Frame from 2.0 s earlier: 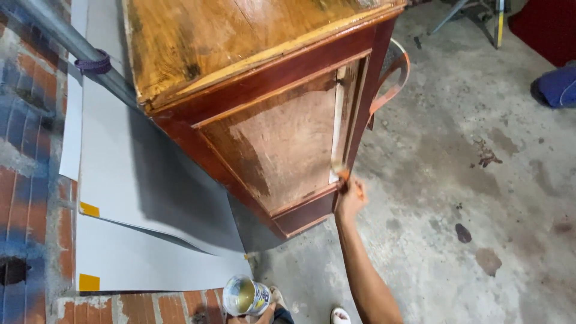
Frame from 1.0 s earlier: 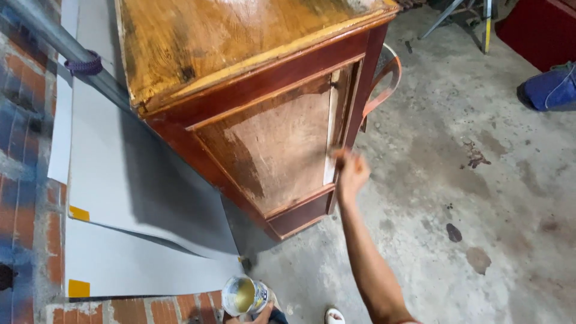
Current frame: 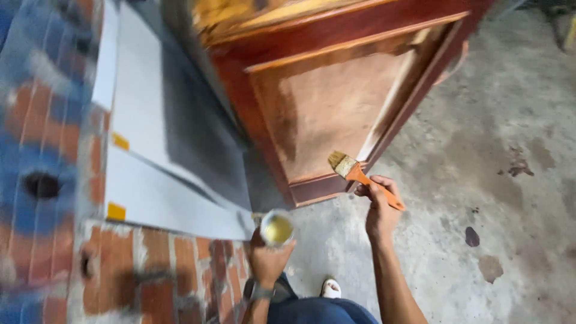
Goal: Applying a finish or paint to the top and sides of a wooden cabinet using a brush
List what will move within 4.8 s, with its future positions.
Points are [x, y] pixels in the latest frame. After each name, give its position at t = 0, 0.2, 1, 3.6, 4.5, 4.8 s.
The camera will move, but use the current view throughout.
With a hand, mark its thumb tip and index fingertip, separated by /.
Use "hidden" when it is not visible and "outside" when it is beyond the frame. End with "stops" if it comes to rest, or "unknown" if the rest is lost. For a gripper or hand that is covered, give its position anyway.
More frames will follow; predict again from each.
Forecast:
orange-handled paintbrush: [360, 176] [346, 205] [319, 205] [337, 183] [343, 183] [331, 183]
small open can of varnish: [276, 229] [288, 215] [296, 214] [240, 272] [234, 285] [239, 286]
left hand: [292, 240]/[266, 225] [294, 223]/[275, 208] [305, 223]/[284, 208] [267, 280]/[232, 259] [263, 294]/[221, 273] [267, 294]/[233, 276]
right hand: [373, 185]/[373, 179] [357, 203]/[360, 197] [323, 195]/[324, 209] [340, 183]/[335, 180] [348, 184]/[341, 185] [332, 187]/[329, 184]

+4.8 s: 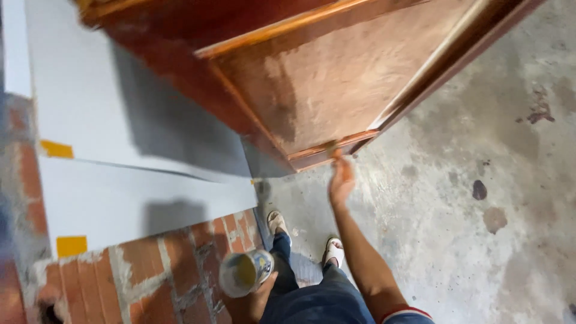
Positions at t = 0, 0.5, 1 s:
orange-handled paintbrush: [338, 157] [324, 154] [335, 157]
small open can of varnish: [246, 272] [265, 294] [262, 308]
left hand: [275, 277]/[238, 262] [292, 295]/[261, 295] [291, 303]/[248, 310]
right hand: [340, 162]/[337, 158] [326, 159]/[324, 157] [340, 153]/[334, 157]

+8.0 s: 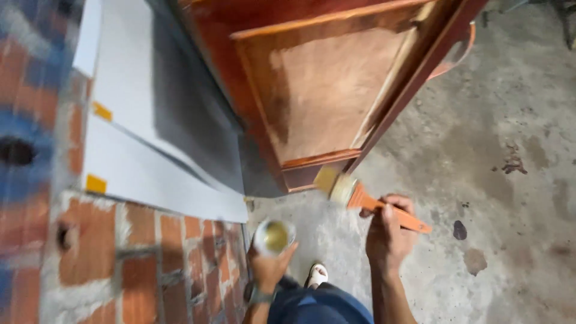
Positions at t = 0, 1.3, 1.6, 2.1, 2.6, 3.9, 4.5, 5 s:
orange-handled paintbrush: [367, 201] [321, 209] [317, 138] [306, 163] [302, 113] [317, 136] [317, 162] [274, 195]
small open can of varnish: [274, 238] [280, 204] [270, 210] [241, 235] [246, 237] [239, 245] [250, 231] [262, 198]
left hand: [294, 245]/[270, 241] [292, 219]/[274, 198] [286, 223]/[264, 201] [262, 242]/[239, 237] [267, 243]/[244, 234] [264, 249]/[238, 243] [270, 237]/[248, 232] [270, 203]/[251, 191]
right hand: [388, 208]/[384, 202] [341, 205]/[334, 212] [332, 156]/[328, 146] [308, 163]/[305, 166] [307, 129]/[306, 145] [322, 131]/[314, 137] [322, 163]/[317, 168] [270, 191]/[274, 190]

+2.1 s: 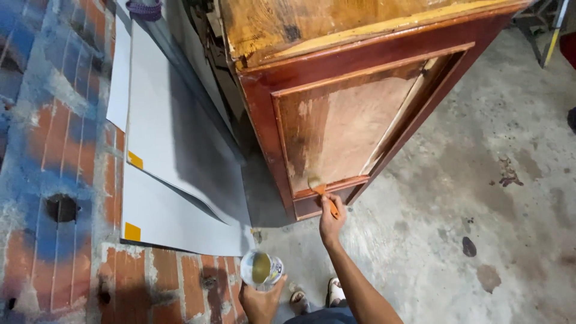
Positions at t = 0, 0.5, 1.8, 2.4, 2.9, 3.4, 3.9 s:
orange-handled paintbrush: [323, 193] [323, 150] [334, 168] [332, 191] [308, 231] [299, 236] [333, 206]
small open can of varnish: [262, 269] [267, 271] [260, 280] [271, 265] [284, 231] stops
left hand: [283, 275]/[259, 271] [288, 276]/[264, 269] [285, 282]/[259, 277] [291, 270]/[269, 266] [292, 236]/[273, 225] [290, 235]/[273, 225] [295, 244]/[273, 231]
right hand: [325, 193]/[322, 197] [330, 165]/[329, 179] [339, 164]/[332, 170] [338, 192]/[334, 197] [303, 227]/[307, 226] [292, 229]/[293, 233] [354, 204]/[352, 207]

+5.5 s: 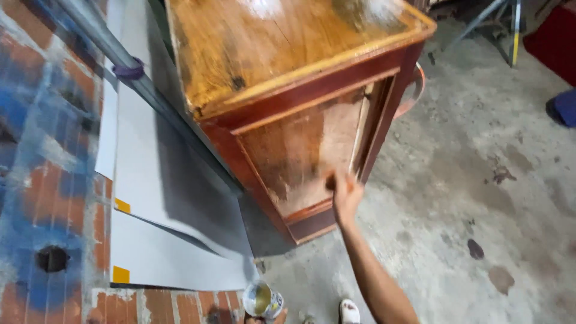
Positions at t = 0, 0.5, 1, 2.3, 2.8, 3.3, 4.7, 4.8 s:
orange-handled paintbrush: [337, 178] [324, 149] [295, 180] [323, 262] [297, 263] [336, 245] [362, 151] [360, 176]
small open can of varnish: hidden [263, 305] [258, 306] [290, 271] [293, 268] [291, 261] [268, 298] [267, 299]
right hand: [338, 176]/[335, 184] [333, 164]/[330, 159] [302, 192]/[303, 177] [322, 257]/[326, 260] [291, 264]/[296, 267] [357, 233]/[355, 246] [368, 163]/[368, 156] [364, 183]/[363, 180]

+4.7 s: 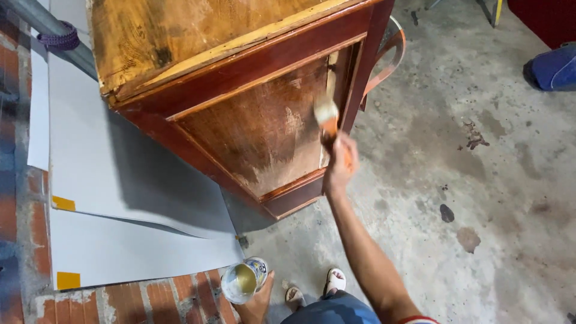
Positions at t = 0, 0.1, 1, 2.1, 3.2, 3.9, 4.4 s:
orange-handled paintbrush: [332, 131] [333, 155] [317, 184] [325, 138] [317, 144] [292, 250] [269, 243]
small open can of varnish: [244, 280] [243, 280] [243, 282] [230, 266] [209, 262] [264, 244] [263, 250]
left hand: [273, 275]/[239, 268] [271, 277]/[237, 269] [270, 277]/[230, 270] [253, 273]/[218, 260] [242, 277]/[219, 261] [268, 246]/[245, 235] [266, 249]/[242, 239]
right hand: [339, 143]/[339, 136] [337, 163]/[336, 159] [318, 178]/[315, 186] [334, 154]/[334, 156] [330, 159]/[331, 148] [287, 245]/[288, 249] [254, 247]/[260, 243]

